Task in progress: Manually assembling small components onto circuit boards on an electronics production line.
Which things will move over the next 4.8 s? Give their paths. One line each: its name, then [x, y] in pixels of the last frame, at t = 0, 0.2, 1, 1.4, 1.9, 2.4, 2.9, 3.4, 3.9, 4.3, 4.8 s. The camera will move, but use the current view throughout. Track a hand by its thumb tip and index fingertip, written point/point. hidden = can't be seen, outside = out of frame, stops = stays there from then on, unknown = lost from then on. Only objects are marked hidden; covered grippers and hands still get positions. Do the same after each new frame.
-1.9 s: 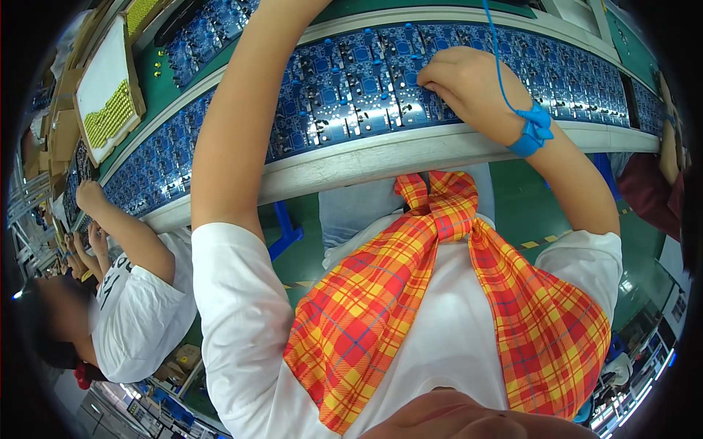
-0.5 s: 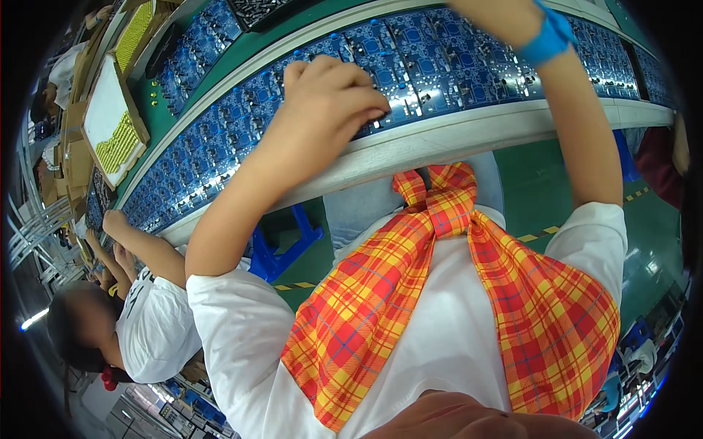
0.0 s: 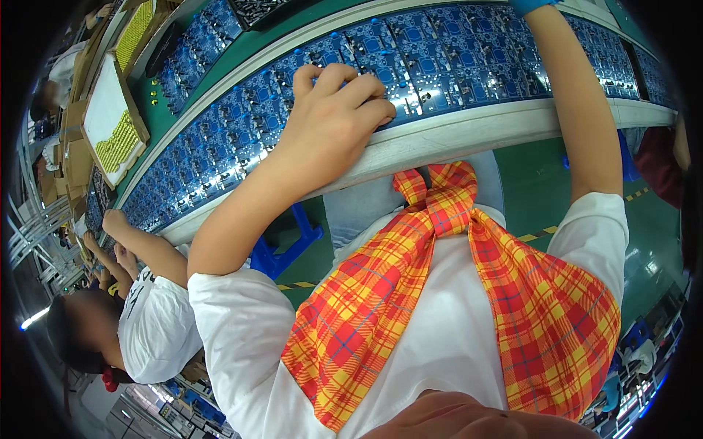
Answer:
small black capacitor: hidden hidden hidden hidden hidden [376, 14] [379, 28] [400, 40] [399, 42] hidden hidden
left hand: [371, 116]/[384, 114] [367, 117]/[386, 109] [371, 124]/[384, 114] [321, 3]/outside outside [372, 13]/[381, 11] [369, 28]/[378, 22] [393, 37]/[398, 33] [394, 34]/[399, 30] [399, 38]/[406, 38] [403, 37]/[407, 38]
right hand: outside outside outside outside [423, 7]/[423, 7] [419, 8]/[425, 9] [419, 12]/[418, 10] outside outside outside outside

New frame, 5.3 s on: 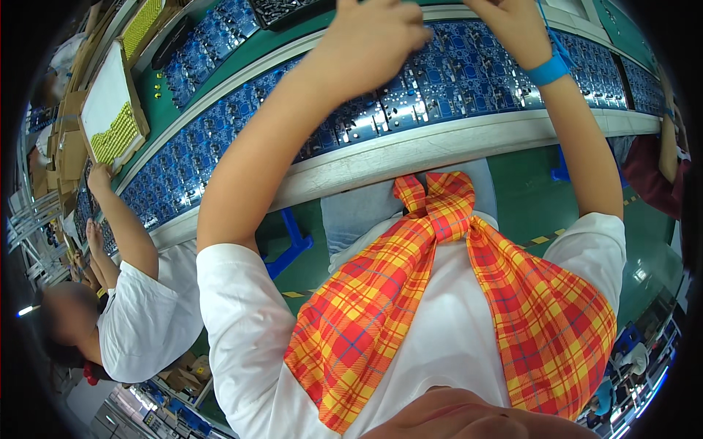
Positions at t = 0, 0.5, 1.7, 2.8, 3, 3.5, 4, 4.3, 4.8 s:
small black capacitor: hidden hidden hidden hidden hidden hidden [382, 29] [390, 34] [390, 54]
left hand: [405, 44]/[411, 44] outside [402, 69]/[408, 68] outside outside outside [371, 29]/[379, 25] [378, 34]/[384, 27] [383, 52]/[393, 45]
right hand: outside [438, 47]/[432, 39] outside [454, 70]/[445, 62] [452, 74]/[443, 66] [447, 73]/[440, 67] [443, 71]/[437, 66] [442, 71]/[438, 66] outside

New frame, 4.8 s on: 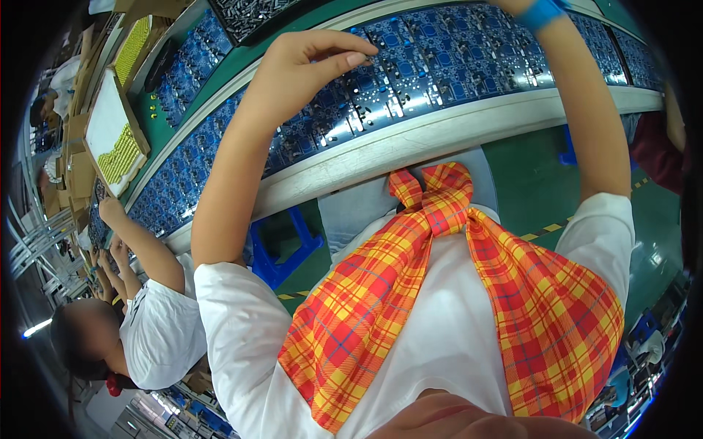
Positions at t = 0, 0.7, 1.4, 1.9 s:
small black capacitor: [368, 60] [413, 111] hidden hidden
left hand: [360, 60]/[370, 50] [403, 108]/[412, 105] [408, 122]/[415, 115] outside
right hand: outside outside outside [430, 0]/outside

